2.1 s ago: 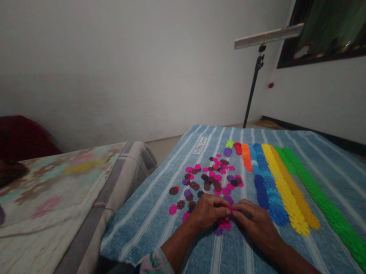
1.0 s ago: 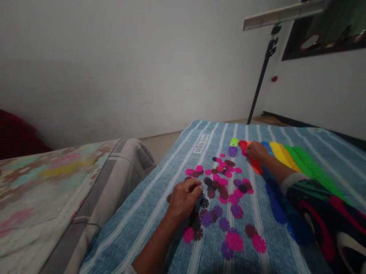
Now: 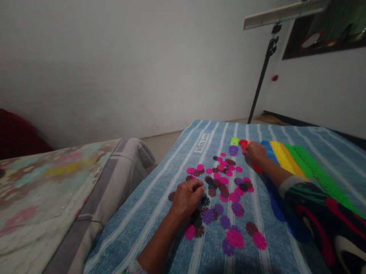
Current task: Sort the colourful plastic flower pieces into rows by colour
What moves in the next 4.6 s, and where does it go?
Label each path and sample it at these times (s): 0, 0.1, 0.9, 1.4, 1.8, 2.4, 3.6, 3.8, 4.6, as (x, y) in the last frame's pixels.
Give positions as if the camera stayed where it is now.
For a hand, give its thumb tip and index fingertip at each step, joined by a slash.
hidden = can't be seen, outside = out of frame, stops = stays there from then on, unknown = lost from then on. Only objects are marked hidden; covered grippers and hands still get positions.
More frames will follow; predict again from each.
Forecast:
small pink plastic flower piece: (224, 155) (224, 155) (222, 155) hidden hidden hidden (223, 157) (240, 145) (245, 152)
left hand: (205, 188)/(205, 193) (205, 188)/(205, 194) (205, 189)/(205, 196) (205, 190)/(206, 195) (205, 190)/(206, 195) (205, 191)/(206, 196) (205, 193)/(207, 198) stops

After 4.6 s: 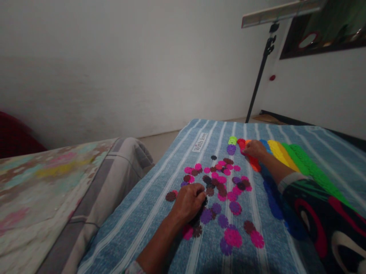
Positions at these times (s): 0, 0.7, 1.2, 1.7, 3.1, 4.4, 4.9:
small pink plastic flower piece: hidden hidden hidden hidden (229, 161) (246, 150) (244, 152)
right hand: (243, 152)/(246, 153) (248, 148)/(247, 147) (251, 151)/(248, 150) (236, 157)/(235, 159) (232, 167)/(228, 168) (248, 149)/(250, 151) (246, 151)/(245, 153)

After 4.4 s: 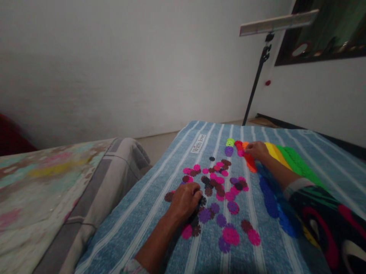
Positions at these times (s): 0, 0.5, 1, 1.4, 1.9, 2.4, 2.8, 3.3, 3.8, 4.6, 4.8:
pink plastic flower piece: (187, 232) (187, 232) (187, 232) (187, 232) (187, 232) (187, 232) (187, 232) (189, 231) (189, 232) (217, 226) (225, 230)
pink plastic flower piece: (254, 237) (254, 237) (254, 237) (254, 237) (254, 237) (254, 237) (254, 237) (254, 237) (247, 237) (229, 235) (228, 232)
left hand: (199, 192)/(201, 199) (199, 192)/(201, 199) (197, 190)/(198, 196) (193, 189)/(197, 193) (186, 187)/(189, 191) (186, 192)/(187, 197) (187, 199)/(185, 204) (188, 231)/(183, 229) (186, 231)/(183, 230) (217, 223)/(208, 225) (226, 230)/(219, 231)
right hand: (245, 151)/(247, 153) (243, 153)/(242, 155) (233, 161)/(231, 163) (231, 182)/(234, 188) (233, 208)/(234, 211) (240, 206)/(239, 212) (242, 204)/(242, 211) (241, 207)/(241, 210) unknown

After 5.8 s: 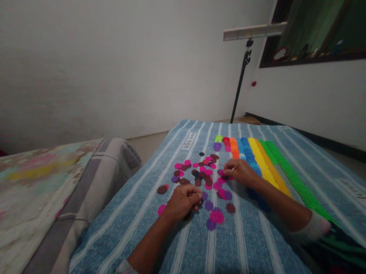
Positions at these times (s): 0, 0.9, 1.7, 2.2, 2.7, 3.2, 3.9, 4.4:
pink plastic flower piece: (222, 174) (228, 149) hidden hidden hidden hidden hidden hidden
pink plastic flower piece: (223, 174) (228, 149) hidden hidden hidden hidden hidden hidden
small pink plastic flower piece: hidden (208, 159) (208, 159) (208, 159) (223, 148) (228, 150) (227, 151) hidden
left hand: (204, 196)/(201, 200) (189, 186)/(188, 191) (188, 186)/(187, 190) (187, 185)/(187, 190) (187, 187)/(187, 191) (188, 188)/(187, 193) stops
right hand: (224, 173)/(225, 176) (229, 149)/(230, 151) (213, 156)/(215, 158) (210, 160)/(211, 161) (224, 147)/(224, 151) (231, 148)/(231, 153) (229, 149)/(230, 152) (207, 162)/(211, 164)

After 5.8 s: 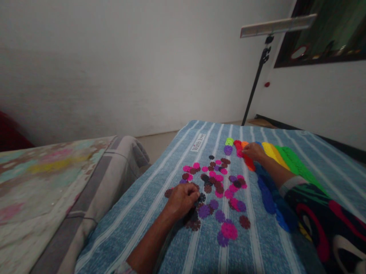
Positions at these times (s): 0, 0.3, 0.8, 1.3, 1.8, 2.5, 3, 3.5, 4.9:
small pink plastic flower piece: (218, 162) (218, 162) (218, 162) (220, 160) (240, 155) (240, 155) hidden hidden hidden
pink plastic flower piece: hidden hidden hidden hidden (240, 178) (240, 178) (240, 178) (240, 177) (241, 156)
right hand: (243, 151)/(244, 156) (242, 153)/(244, 158) (221, 160)/(224, 163) (221, 157)/(221, 159) (242, 154)/(241, 158) (243, 153)/(244, 157) (242, 169)/(243, 173) (242, 178)/(242, 181) (244, 162)/(245, 166)

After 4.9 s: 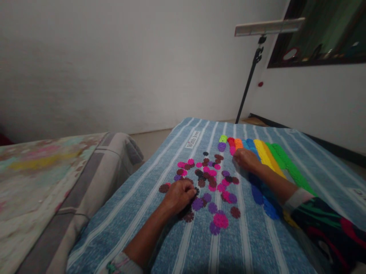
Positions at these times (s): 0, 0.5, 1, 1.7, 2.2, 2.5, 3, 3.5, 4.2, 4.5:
pink plastic flower piece: hidden (236, 180) (235, 178) (234, 179) (236, 153) (235, 154) (233, 153) hidden hidden hidden
right hand: (236, 158)/(237, 162) (237, 182)/(235, 183) (235, 174)/(234, 176) (237, 179)/(236, 180) (239, 152)/(238, 156) (238, 152)/(238, 156) (235, 152)/(235, 156) (225, 180)/(223, 179) (229, 182)/(225, 182) (228, 181)/(228, 182)

